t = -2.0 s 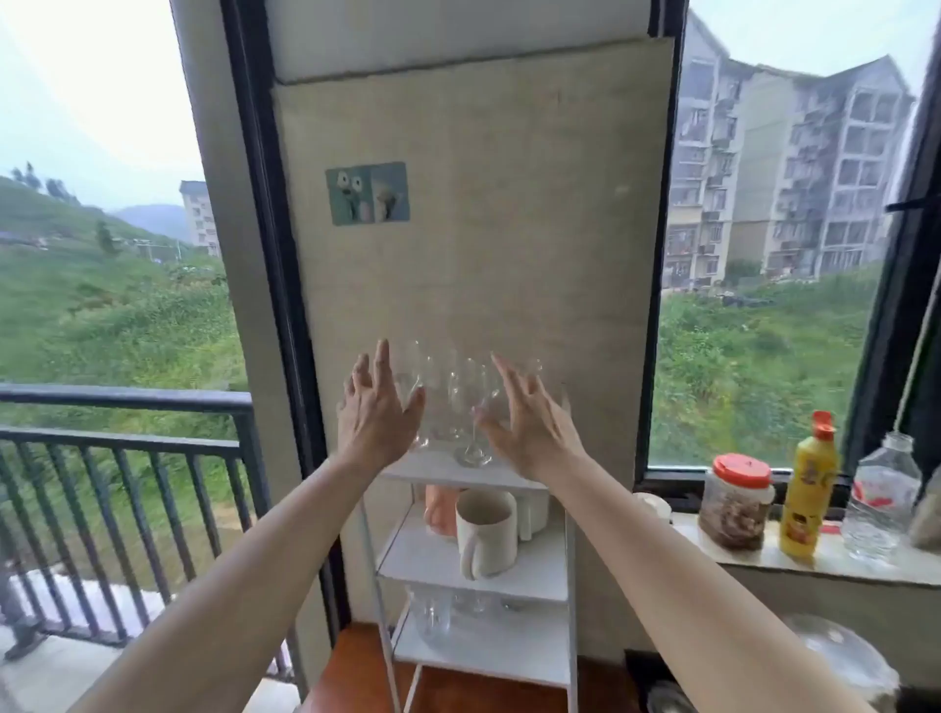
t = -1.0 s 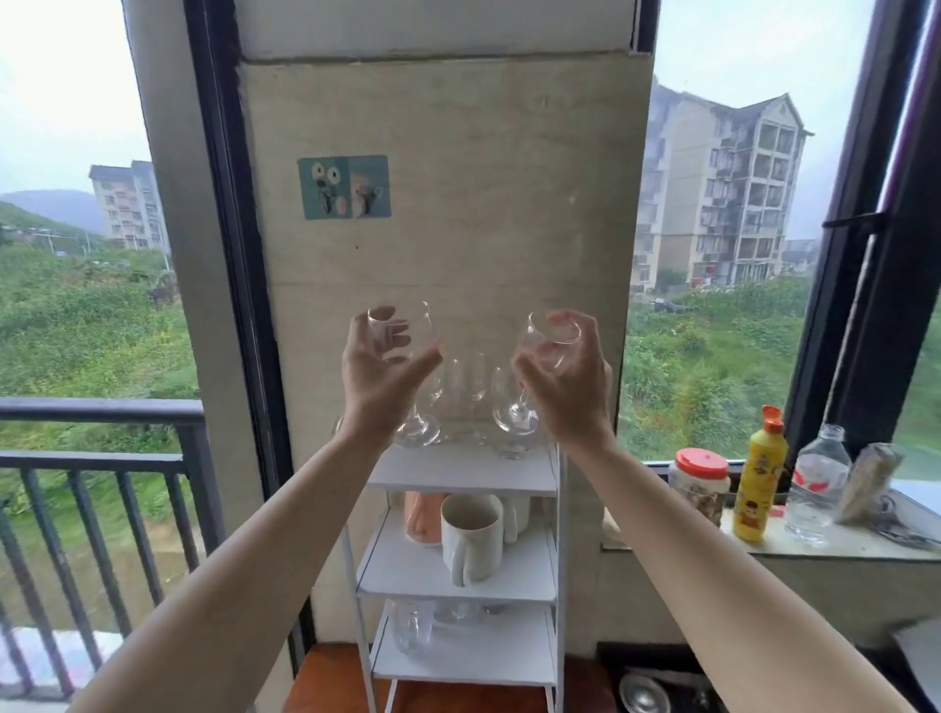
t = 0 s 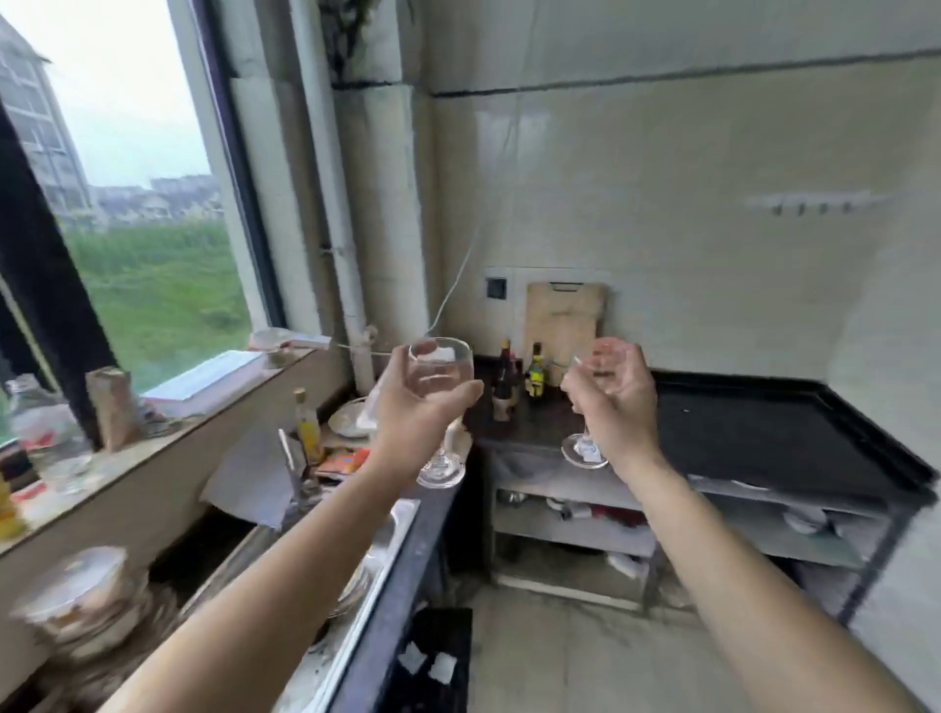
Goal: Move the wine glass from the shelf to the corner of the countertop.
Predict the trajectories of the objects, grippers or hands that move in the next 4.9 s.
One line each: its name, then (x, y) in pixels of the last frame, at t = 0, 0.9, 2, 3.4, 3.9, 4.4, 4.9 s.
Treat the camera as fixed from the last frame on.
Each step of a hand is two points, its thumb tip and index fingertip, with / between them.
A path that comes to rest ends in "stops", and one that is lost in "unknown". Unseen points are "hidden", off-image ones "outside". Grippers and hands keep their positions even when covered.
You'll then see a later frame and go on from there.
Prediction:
large clear wine glass: (441, 404) (739, 312) (812, 305) (803, 360) (828, 316) hidden hidden
small clear wine glass: (591, 412) (825, 327) (856, 321) (821, 369) (846, 316) hidden hidden
left hand: (477, 391)/(444, 357) (759, 314)/(735, 296) (818, 312)/(803, 304) (807, 370)/(790, 356) (797, 263)/(784, 256) (683, 252)/(662, 236) (574, 289)/(541, 261)
right hand: (567, 375)/(584, 349) (809, 322)/(825, 307) (840, 319)/(849, 315) (819, 373)/(832, 360) (829, 269)/(839, 258) (703, 255)/(702, 235) (578, 283)/(565, 246)

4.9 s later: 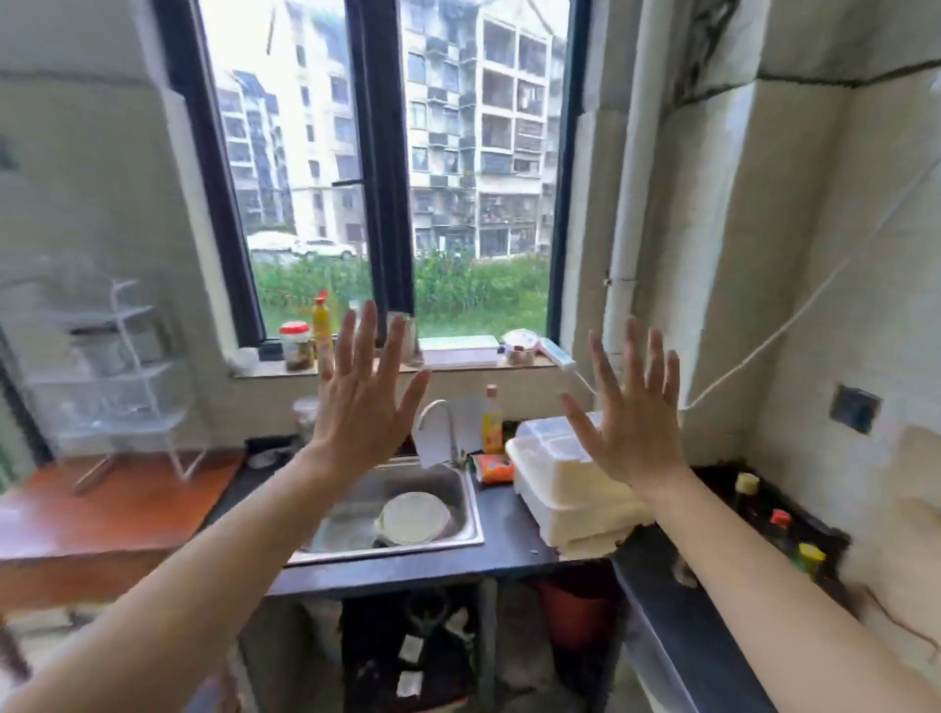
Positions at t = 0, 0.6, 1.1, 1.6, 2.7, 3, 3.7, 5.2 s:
small clear wine glass: hidden hidden (53, 276) (53, 276) (11, 234) (43, 216) (294, 287) hidden
small clear wine glass: hidden hidden (77, 273) (77, 273) (62, 233) (102, 220) (310, 297) hidden
left hand: (423, 375)/(398, 322) (31, 406)/outside (13, 288)/outside (46, 273)/(11, 255) (20, 212)/outside (50, 200)/(26, 186) (288, 277)/(285, 260) unknown
right hand: (565, 395)/(594, 333) (175, 399)/(195, 346) (116, 297)/(137, 261) (93, 269)/(119, 246) (58, 229)/(82, 214) (107, 220)/(124, 200) (322, 297)/(336, 280) unknown

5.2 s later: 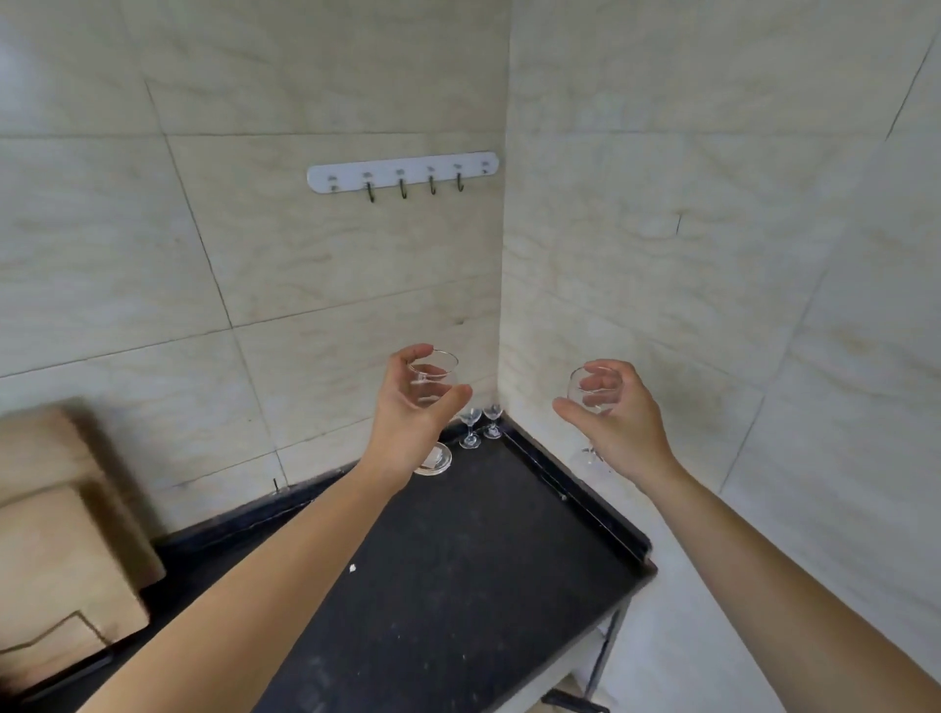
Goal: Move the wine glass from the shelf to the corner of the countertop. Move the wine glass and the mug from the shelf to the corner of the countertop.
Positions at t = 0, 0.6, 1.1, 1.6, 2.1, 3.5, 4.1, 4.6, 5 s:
small clear wine glass: (432, 406) (451, 379) (477, 418) (485, 419) (489, 420) hidden hidden hidden hidden
small clear wine glass: (593, 409) (516, 374) (509, 414) (506, 413) (508, 416) hidden hidden hidden hidden
left hand: (467, 390)/(436, 350) (466, 370)/(448, 355) (487, 421)/(472, 405) (495, 425)/(483, 409) (496, 427)/(478, 415) unknown
right hand: (554, 403)/(582, 368) (499, 366)/(508, 352) (501, 418)/(506, 403) (502, 418)/(503, 409) (508, 421)/(518, 399) outside unknown

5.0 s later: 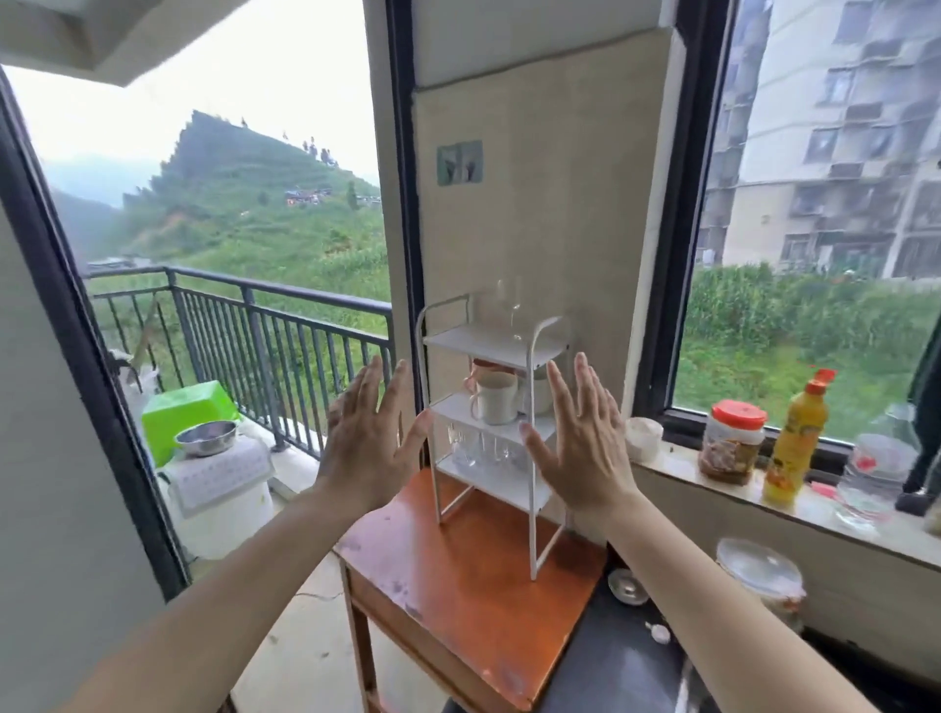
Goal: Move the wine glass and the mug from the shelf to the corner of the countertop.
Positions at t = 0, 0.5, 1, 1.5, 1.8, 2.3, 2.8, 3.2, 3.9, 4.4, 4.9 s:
small clear wine glass: (509, 306) (509, 306) (509, 306) (511, 309) (506, 317) (487, 345) (579, 478) hidden hidden hidden hidden
plain white mug: (496, 395) (496, 395) (496, 395) (492, 395) (497, 398) (453, 395) (523, 444) outside hidden hidden hidden
left hand: (425, 411)/(400, 360) (432, 337)/(425, 309) (450, 358)/(445, 334) (469, 365)/(481, 391) (490, 390)/(482, 408) (440, 389)/(440, 413) (505, 448)/(494, 479) outside unknown
right hand: (525, 423)/(557, 362) (493, 336)/(519, 298) (483, 295)/(526, 266) (492, 299)/(526, 283) (489, 304)/(524, 286) (467, 335)/(504, 313) (555, 453)/(600, 430) unknown

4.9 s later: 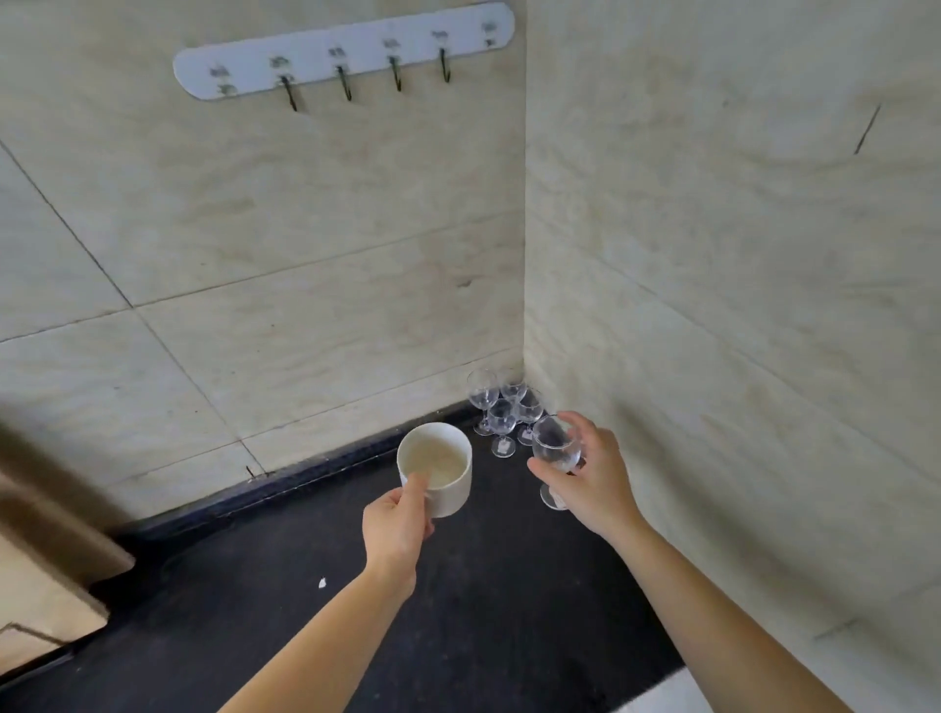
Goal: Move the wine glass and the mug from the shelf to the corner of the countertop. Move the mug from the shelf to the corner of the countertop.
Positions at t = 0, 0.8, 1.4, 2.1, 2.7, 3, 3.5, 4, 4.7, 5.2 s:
small clear wine glass: (557, 456) (540, 427) (540, 423) hidden hidden hidden hidden hidden hidden hidden
plain white mug: (435, 468) (453, 438) (450, 424) (450, 436) stops
left hand: (422, 483)/(421, 513) (451, 449)/(460, 465) (450, 432)/(467, 449) (126, 373)/(55, 326) unknown
right hand: (531, 461)/(551, 414) (532, 441)/(540, 413) (529, 439)/(551, 404) (288, 312)/(313, 250) unknown

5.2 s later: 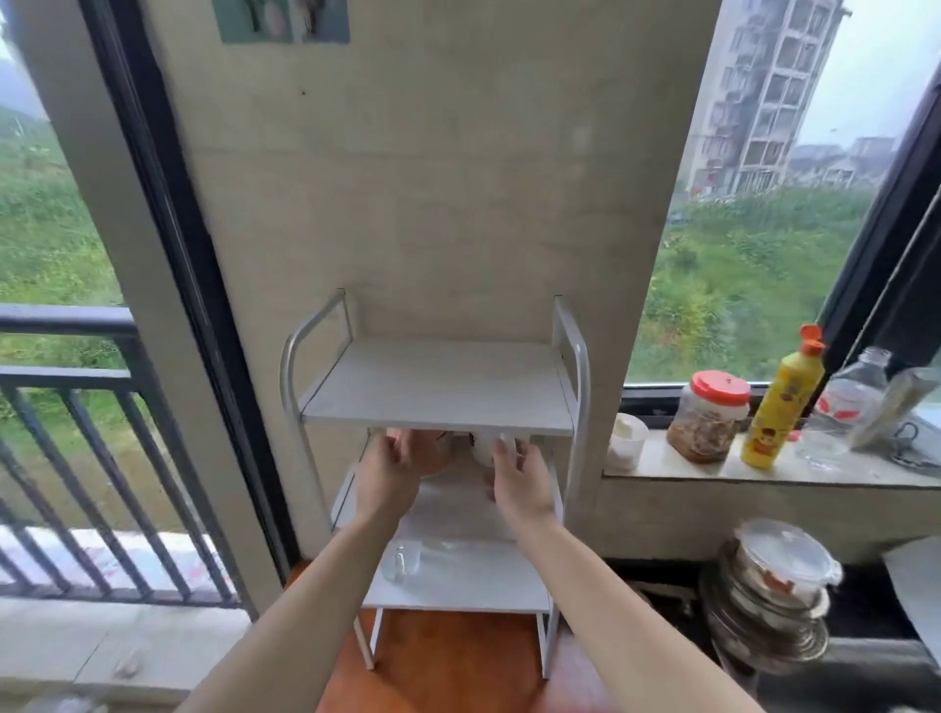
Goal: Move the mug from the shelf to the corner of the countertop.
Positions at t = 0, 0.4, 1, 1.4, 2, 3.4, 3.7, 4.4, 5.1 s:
salmon pink mug: (423, 450) (403, 455) (375, 577) (533, 661) hidden hidden hidden hidden hidden
white mug with printed picture: (497, 448) (495, 453) (495, 554) (712, 697) hidden hidden hidden hidden hidden
left hand: (409, 432)/(409, 458) (390, 445)/(407, 461) (370, 632)/(387, 630) outside unknown
right hand: (499, 439)/(501, 443) (498, 447)/(482, 461) (511, 613)/(491, 655) outside unknown

